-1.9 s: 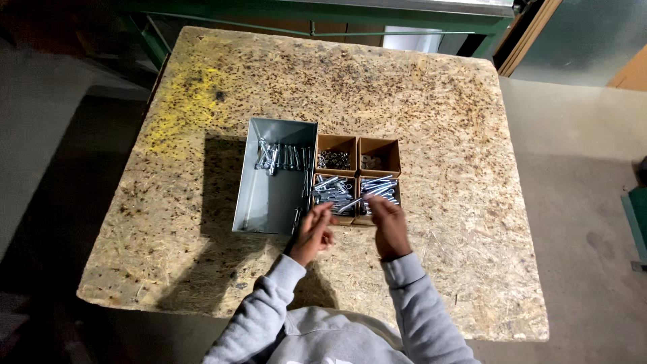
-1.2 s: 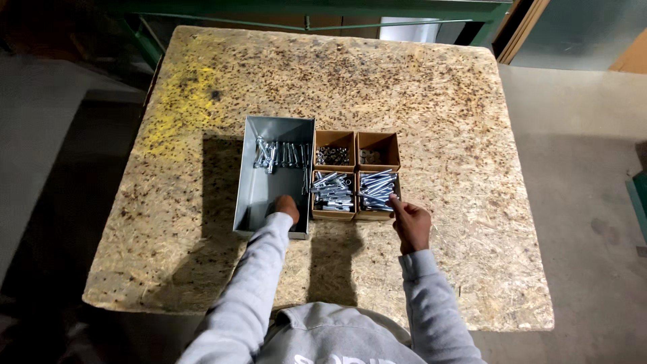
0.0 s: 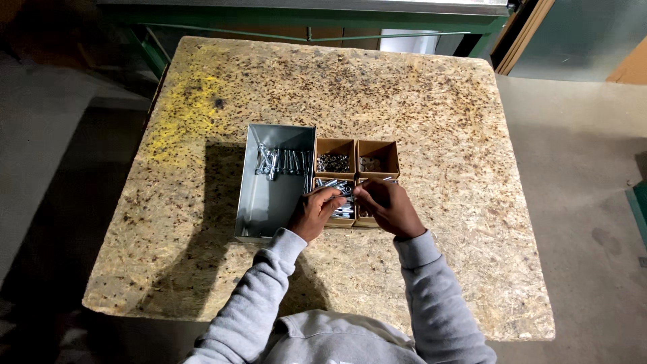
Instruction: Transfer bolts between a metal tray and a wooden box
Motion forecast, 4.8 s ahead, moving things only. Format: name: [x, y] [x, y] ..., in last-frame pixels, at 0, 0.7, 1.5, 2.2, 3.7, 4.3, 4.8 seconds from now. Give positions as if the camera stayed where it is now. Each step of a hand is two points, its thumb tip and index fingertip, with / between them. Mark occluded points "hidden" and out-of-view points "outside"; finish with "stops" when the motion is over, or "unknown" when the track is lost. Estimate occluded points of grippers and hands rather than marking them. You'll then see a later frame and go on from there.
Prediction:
silver anchor bolt: [342, 197] [311, 191] [327, 192] [342, 203] [342, 184] [337, 186] [343, 185]
left hand: [345, 198]/[344, 197] [315, 191]/[320, 197] [331, 191]/[332, 194] [340, 198]/[328, 218] [332, 189]/[333, 176] [322, 180]/[330, 191] [332, 187]/[331, 178]
right hand: [352, 192]/[352, 198] [339, 147]/[347, 148] [359, 168]/[370, 150] [341, 206]/[342, 198] [359, 185]/[355, 182] [351, 189]/[351, 180] [354, 188]/[353, 180]

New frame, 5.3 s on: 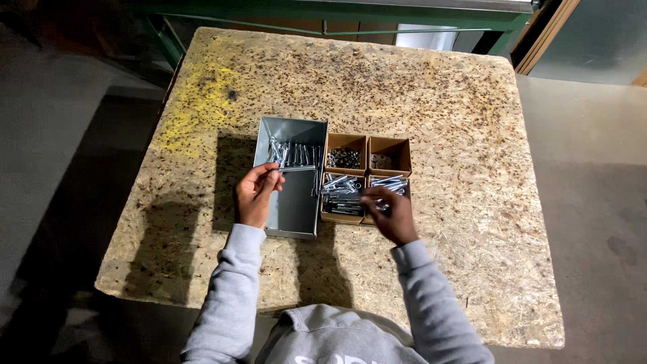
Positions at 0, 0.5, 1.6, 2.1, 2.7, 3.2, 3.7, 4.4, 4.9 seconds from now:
silver anchor bolt: [293, 170] [337, 202] hidden hidden hidden hidden hidden hidden hidden
silver anchor bolt: [283, 157] [283, 157] [276, 164] [333, 186] [360, 203] [345, 200] [312, 203] [286, 215] [277, 224]
small steel nut: hidden hidden hidden hidden [379, 201] [398, 193] hidden hidden [351, 319]
flat steel washer: hidden hidden hidden hidden hidden hidden [322, 195] [295, 207] [283, 218]
left hand: [276, 172]/[276, 165] [322, 204]/[322, 197] [281, 164]/[276, 166] [322, 193]/[326, 193] [349, 206]/[349, 200] [337, 205]/[335, 201] [302, 211]/[303, 214] [278, 223]/[281, 231] [268, 234]/[272, 243]
right hand: [355, 202]/[358, 194] [348, 206]/[352, 195] [394, 249]/[400, 241] [383, 222]/[386, 232] [380, 186]/[381, 211] [393, 193]/[391, 188] [390, 227]/[389, 231] [364, 292]/[361, 289] [386, 296]/[380, 291]

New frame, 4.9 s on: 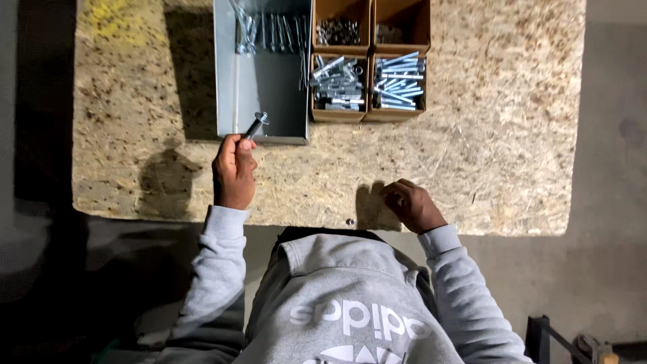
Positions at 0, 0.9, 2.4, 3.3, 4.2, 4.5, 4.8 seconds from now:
silver anchor bolt: [254, 126] [256, 146] [281, 82] [312, 98] [325, 99] [347, 104] [348, 84]
flat steel washer: [262, 118] [266, 138] [292, 71] [431, 13] hidden hidden hidden
silver anchor sleeve: hidden hidden hidden hidden hidden [351, 102] [360, 85]
left hand: [245, 140]/[253, 150] [248, 156]/[254, 166] [271, 95]/[279, 106] [297, 105]/[304, 117] [308, 106]/[315, 118] [332, 117]/[334, 118] [328, 93]/[333, 89]
right hand: [386, 198]/[380, 193] [351, 222]/[355, 214] [347, 42]/[353, 34] [416, 24]/[465, 4] [355, 84]/[357, 70] [365, 101]/[363, 92] [379, 86]/[372, 85]

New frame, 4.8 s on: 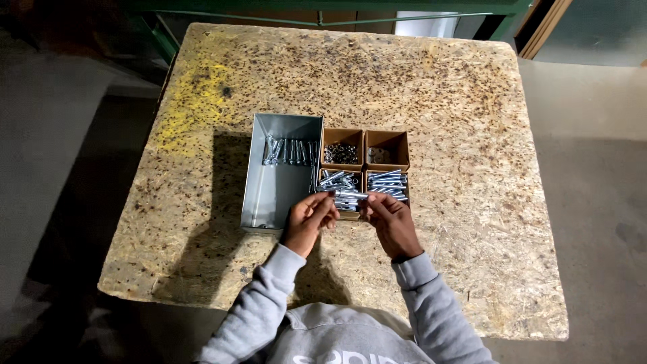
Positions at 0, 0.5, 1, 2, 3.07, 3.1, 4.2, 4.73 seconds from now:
silver anchor bolt: [346, 195] [305, 181] [289, 185] [310, 202] [315, 192] [323, 191] hidden hidden
silver anchor sleeve: [355, 196] [372, 186] [353, 186] hidden hidden hidden hidden hidden
left hand: [330, 201]/[334, 199] [285, 182]/[289, 183] [270, 187]/[274, 188] [293, 201]/[297, 201] [295, 192]/[299, 191] [301, 191]/[305, 190] [290, 164]/[289, 167] [297, 155]/[304, 154]
right hand: [370, 198]/[365, 196] [390, 189]/[386, 187] [352, 186]/[357, 184] [344, 279]/[354, 272] [345, 175]/[342, 175] [352, 175]/[346, 177] [401, 242]/[401, 244] [397, 285]/[394, 284]

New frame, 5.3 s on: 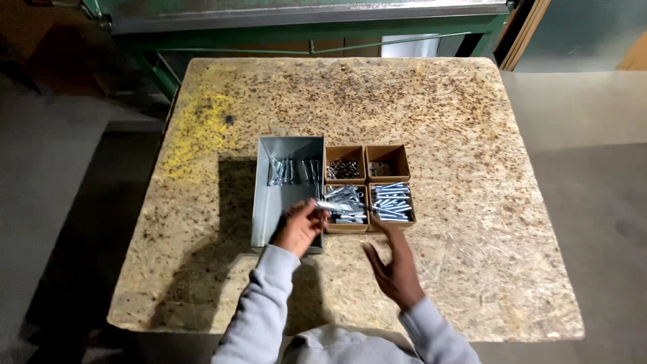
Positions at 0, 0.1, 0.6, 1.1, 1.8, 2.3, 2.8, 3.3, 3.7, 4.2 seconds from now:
silver anchor bolt: [331, 205] [343, 217] [344, 227] [371, 225] [362, 220] [352, 215] [356, 218] [355, 222] [338, 221] [344, 221]
flat steel washer: hidden hidden hidden hidden hidden hidden hidden [367, 215] [377, 175] hidden
left hand: [313, 203]/[312, 209] [330, 211]/[334, 213] [342, 222]/[349, 223] [368, 230]/[373, 221] [357, 224]/[358, 215] [351, 222]/[351, 210] [351, 224]/[355, 213] [351, 225]/[353, 219] [333, 217]/[343, 229] [339, 217]/[345, 227]
right hand: [364, 246]/[372, 218] [352, 232]/[353, 214] [374, 220]/[370, 232] [381, 215]/[383, 228] [376, 206]/[385, 221] [424, 181]/[416, 177] [368, 217]/[368, 191] [370, 221]/[377, 197] [366, 185]/[375, 166] [351, 227]/[357, 194]

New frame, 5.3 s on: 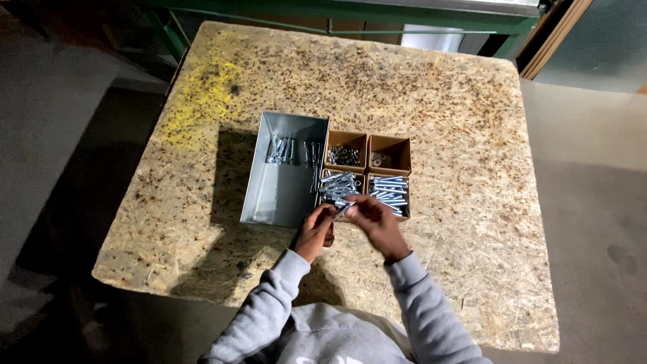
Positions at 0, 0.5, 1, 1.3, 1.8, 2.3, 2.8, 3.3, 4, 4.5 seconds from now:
silver anchor bolt: [342, 209] [345, 205] [283, 188] [306, 197] [369, 212] hidden hidden hidden hidden hidden
left hand: [335, 212]/[337, 211] [328, 206]/[336, 201] [269, 189]/[275, 185] [292, 197]/[298, 192] [362, 209]/[363, 205] [316, 203]/[321, 199] [319, 212]/[326, 207] [362, 191]/[357, 169] [346, 174]/[349, 149] [293, 161]/[296, 164]
right hand: [342, 212]/[345, 197] [365, 196]/[361, 195] [359, 189]/[360, 182] [343, 185]/[348, 187] [383, 215]/[384, 213] [403, 197]/[407, 184] [364, 205]/[372, 175] [362, 196]/[372, 168] [387, 198]/[401, 174] [412, 280]/[409, 267]

